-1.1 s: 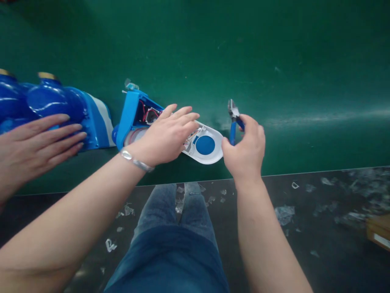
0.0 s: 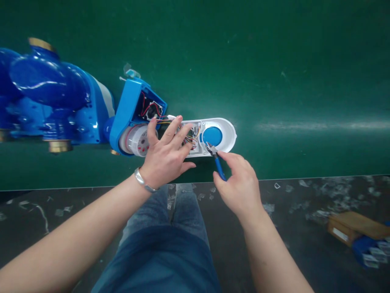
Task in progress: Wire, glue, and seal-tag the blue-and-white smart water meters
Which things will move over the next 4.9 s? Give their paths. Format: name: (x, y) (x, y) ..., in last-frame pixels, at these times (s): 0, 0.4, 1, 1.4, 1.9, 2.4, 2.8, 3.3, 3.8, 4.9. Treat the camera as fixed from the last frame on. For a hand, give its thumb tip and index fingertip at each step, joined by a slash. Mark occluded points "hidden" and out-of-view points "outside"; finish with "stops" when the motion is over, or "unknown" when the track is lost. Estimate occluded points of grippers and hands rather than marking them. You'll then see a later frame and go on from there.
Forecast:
blue-handled cutting pliers: (217, 160) (211, 165) (204, 155) (206, 147) (204, 144) (205, 152) (199, 146) (205, 136) (212, 155) (215, 157)
white meter cover with round blue lid: (202, 137) (204, 136) (202, 131) (201, 130) (199, 129) (198, 129) (198, 128) (197, 129) (200, 128) (202, 130)
left hand: (195, 162)/(193, 148) (192, 155)/(192, 152) (197, 154)/(196, 147) (193, 151)/(193, 133) (195, 151)/(185, 117) (198, 150)/(184, 118) (195, 147)/(184, 119) (198, 151)/(187, 118) (199, 152)/(187, 119) (201, 154)/(186, 120)
right hand: (219, 171)/(217, 152) (214, 174)/(210, 155) (209, 162)/(210, 156) (210, 153)/(212, 151) (208, 150)/(212, 148) (210, 159)/(211, 152) (203, 149)/(209, 148) (208, 142)/(209, 136) (216, 163)/(210, 148) (217, 164)/(211, 149)

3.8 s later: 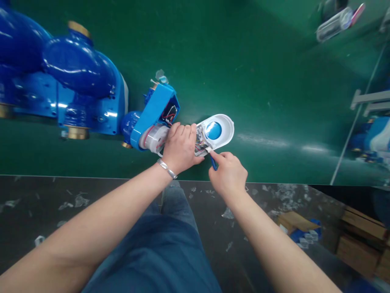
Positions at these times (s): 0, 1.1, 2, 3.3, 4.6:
blue-handled cutting pliers: (213, 159) (213, 160) (215, 151) (215, 158) (217, 147)
left hand: (202, 154)/(197, 125) (203, 156)/(196, 125) (202, 154)/(196, 125) (202, 156)/(198, 125) (210, 142)/(200, 144)
right hand: (216, 165)/(211, 152) (215, 166)/(211, 153) (217, 160)/(214, 157) (216, 166)/(210, 154) (200, 156)/(211, 143)

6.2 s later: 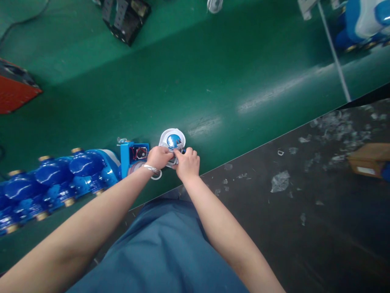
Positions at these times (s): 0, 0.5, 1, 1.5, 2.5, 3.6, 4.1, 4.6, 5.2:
blue-handled cutting pliers: (181, 150) (180, 149) (181, 149) (180, 149) (181, 149) (179, 145) (191, 150) (194, 154) (185, 167)
white meter cover with round blue lid: (172, 146) (171, 147) (171, 146) (171, 147) (171, 147) (174, 149) (182, 153) (185, 154) (175, 166)
left hand: (171, 154)/(168, 160) (170, 153)/(167, 159) (170, 153)/(167, 159) (169, 154)/(167, 159) (166, 161)/(168, 160) (152, 160)/(156, 159) (160, 171)/(161, 167) (161, 154)/(167, 159) (158, 158)/(160, 156)
right hand: (174, 165)/(175, 150) (174, 163)/(175, 150) (175, 159)/(175, 151) (175, 161)/(175, 150) (173, 165)/(175, 149) (181, 154)/(175, 137) (191, 159)/(188, 144) (195, 162)/(195, 159) (186, 177)/(181, 171)

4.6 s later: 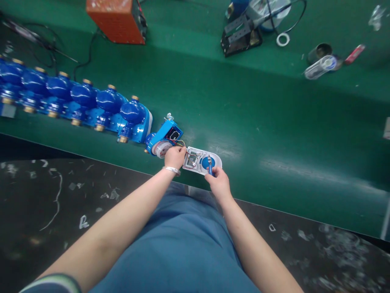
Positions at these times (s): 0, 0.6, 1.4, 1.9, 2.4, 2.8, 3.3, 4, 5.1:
blue-handled cutting pliers: (210, 168) (197, 172) (192, 156) (190, 154) (190, 155) (191, 156) (192, 157) (192, 158) (187, 141)
white meter cover with round blue lid: (202, 162) (190, 165) (186, 164) stops
left hand: (186, 147)/(185, 154) (182, 148)/(183, 147) (180, 150)/(184, 152) (179, 152)/(183, 152) (177, 153)/(181, 154) (177, 152)/(181, 153) stops
right hand: (206, 174)/(208, 172) (192, 181)/(190, 172) (196, 161)/(191, 150) (195, 158)/(186, 148) (196, 159)/(186, 149) (197, 160)/(187, 150) (196, 162)/(188, 151) (193, 166)/(188, 151) (183, 149)/(186, 140)

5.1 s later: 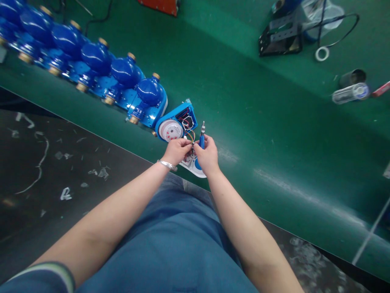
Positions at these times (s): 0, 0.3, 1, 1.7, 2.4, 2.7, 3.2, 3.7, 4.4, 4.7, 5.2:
blue-handled cutting pliers: (202, 138) (196, 134) (202, 130) (230, 192) (198, 152) (196, 152) (196, 153) (196, 154) stops
white meter cover with round blue lid: (194, 163) (193, 164) (195, 161) (197, 161) (194, 161) (194, 160) (191, 160) (190, 159) stops
left hand: (192, 146)/(194, 147) (191, 146)/(193, 148) (193, 142)/(191, 147) (178, 133)/(179, 134) (186, 146)/(188, 145) (183, 146)/(186, 145) (182, 148)/(187, 147) (185, 146)/(184, 151) (187, 144)/(185, 150) stops
right hand: (197, 145)/(200, 136) (194, 145)/(194, 132) (200, 140)/(200, 131) (224, 198)/(228, 186) (195, 160)/(193, 146) (195, 162)/(191, 147) (193, 162)/(189, 148) (195, 164)/(187, 154) (196, 163)/(189, 154) (198, 160)/(194, 146) (193, 167)/(193, 150)

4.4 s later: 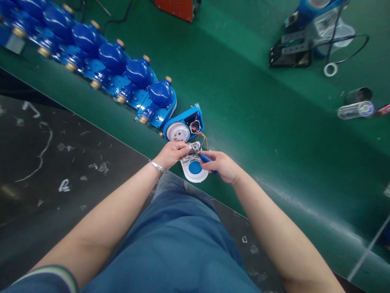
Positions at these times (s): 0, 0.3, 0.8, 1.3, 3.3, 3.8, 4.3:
blue-handled cutting pliers: (204, 158) (203, 159) (203, 160) (200, 165) hidden (248, 180) (226, 169)
right hand: (201, 167)/(194, 157) (203, 165)/(200, 150) (198, 171)/(198, 154) (200, 174)/(200, 157) unknown

